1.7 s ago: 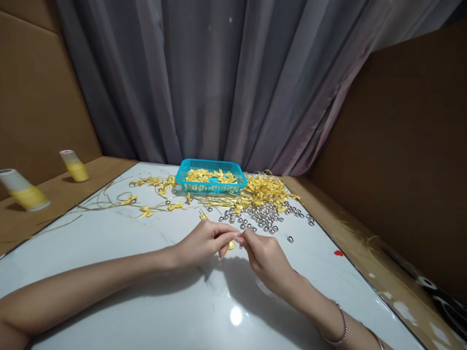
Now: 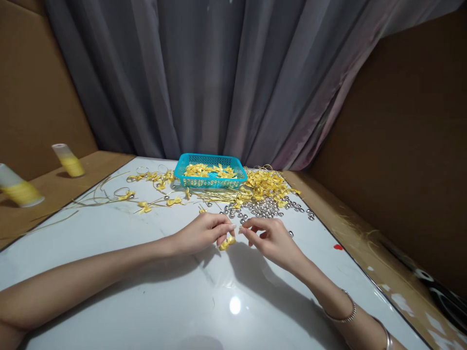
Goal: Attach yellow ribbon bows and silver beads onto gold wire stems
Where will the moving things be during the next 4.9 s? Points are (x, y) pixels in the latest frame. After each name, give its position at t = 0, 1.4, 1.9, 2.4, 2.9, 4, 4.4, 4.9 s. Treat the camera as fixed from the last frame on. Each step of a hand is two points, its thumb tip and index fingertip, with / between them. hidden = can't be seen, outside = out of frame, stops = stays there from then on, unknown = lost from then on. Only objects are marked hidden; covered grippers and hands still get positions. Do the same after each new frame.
left hand: (235, 226)/(232, 240) (236, 228)/(234, 239) (233, 224)/(232, 237) (233, 222)/(231, 233) (230, 229)/(228, 240) (234, 224)/(226, 235) (230, 220)/(226, 235) (230, 238)/(236, 230)
right hand: (243, 228)/(240, 238) (235, 233)/(240, 250) (237, 232)/(230, 236) (237, 234)/(227, 238) (233, 236)/(225, 243) (235, 231)/(225, 232) (240, 232)/(229, 235) (238, 236)/(228, 238)

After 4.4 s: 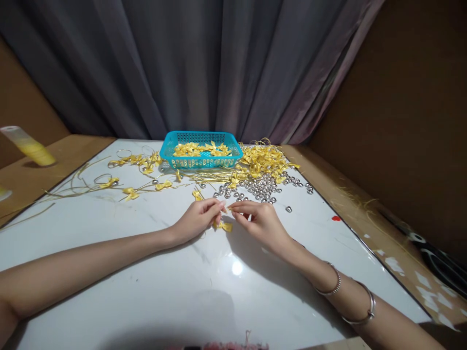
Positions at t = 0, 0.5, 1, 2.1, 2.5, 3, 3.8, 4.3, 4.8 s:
left hand: (225, 202)/(222, 217) (226, 220)/(232, 211) (225, 223)/(231, 215) (227, 220)/(226, 224) (228, 216)/(225, 222) (228, 216)/(225, 223) (229, 214)/(233, 217) (228, 215)/(232, 216) (228, 215)/(230, 206)
right hand: (236, 213)/(224, 217) (234, 218)/(224, 220) (235, 220)/(224, 221) (235, 222)/(223, 225) (237, 220)/(233, 221) (240, 225)/(230, 229) (238, 216)/(236, 219) (247, 214)/(242, 216) (251, 220)/(248, 222)

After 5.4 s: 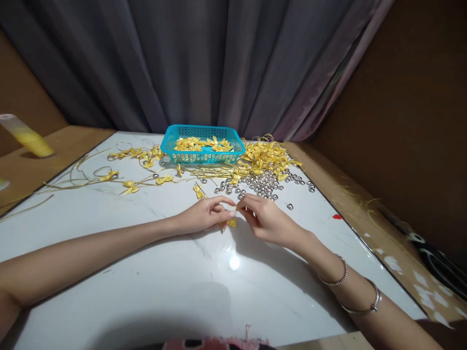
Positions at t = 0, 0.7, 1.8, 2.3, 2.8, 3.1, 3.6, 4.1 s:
yellow ribbon bow on gold wire stem: (229, 223) (226, 221) hidden hidden hidden (211, 221) stops
black thread snips: hidden (274, 228) (235, 238) (237, 240) (284, 238) (272, 232) stops
short gold wire piece: hidden hidden hidden hidden hidden (235, 276) (233, 291) (272, 264)
left hand: (235, 214)/(237, 211) (230, 214)/(233, 225) (235, 226)/(224, 241) (235, 228)/(231, 243) (232, 225)/(235, 239) (223, 311)/(242, 344) (222, 343)/outside (234, 302)/(254, 284)
right hand: (248, 214)/(241, 217) (289, 237)/(283, 238) (240, 236)/(250, 267) (241, 235)/(243, 259) (281, 237)/(282, 232) (262, 250)/(251, 276) (246, 242)/(233, 236) (282, 228)/(276, 228)

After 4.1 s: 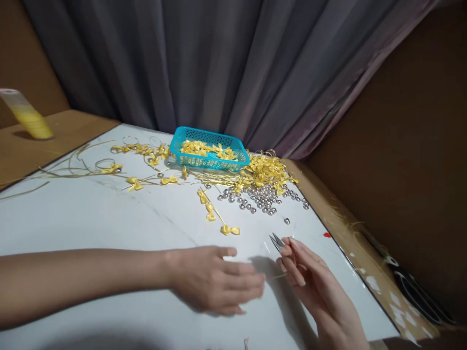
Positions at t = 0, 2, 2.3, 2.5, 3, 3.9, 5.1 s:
yellow ribbon bow on gold wire stem: (134, 184) (142, 185) (190, 221) (191, 232) (200, 237) (212, 217) (212, 215)
left hand: (241, 312)/(258, 294) (143, 183)/(140, 183) (187, 218)/(196, 222) (201, 227)/(203, 235) (206, 241)/(211, 229) (214, 216)/(206, 228) (210, 217)/(205, 221)

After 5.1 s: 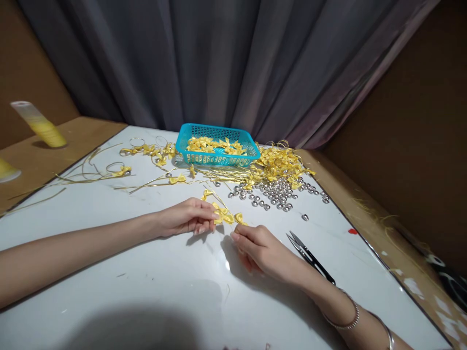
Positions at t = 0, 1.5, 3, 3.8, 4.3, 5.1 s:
left hand: (222, 219)/(216, 223) (226, 216)/(215, 232) (224, 220)/(215, 229) (226, 219)/(218, 225) (225, 223)/(218, 230) (227, 224)/(220, 232)
right hand: (231, 234)/(243, 255) (228, 233)/(240, 253) (227, 237)/(237, 256) (232, 229)/(239, 248) (231, 233)/(239, 252) (228, 228)/(235, 248)

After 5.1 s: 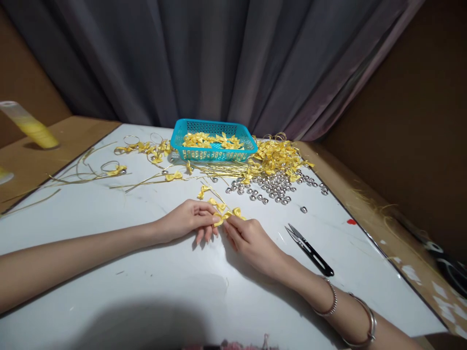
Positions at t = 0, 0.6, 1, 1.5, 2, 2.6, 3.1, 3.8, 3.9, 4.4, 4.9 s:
yellow ribbon bow on gold wire stem: (221, 218) (224, 215) (223, 214) (222, 216) (222, 213) (221, 207) (221, 208) (225, 224) stops
left hand: (224, 219)/(217, 228) (221, 217)/(224, 217) (221, 213)/(212, 228) (221, 214)/(210, 230) (221, 212)/(210, 230) (219, 203)/(212, 215) (221, 203)/(217, 217) (224, 215)/(211, 231) stops
right hand: (225, 223)/(232, 242) (223, 223)/(222, 239) (225, 219)/(229, 242) (223, 223)/(230, 243) (226, 219)/(223, 240) (228, 219)/(231, 244) (225, 217)/(229, 243) (226, 212)/(221, 228) stops

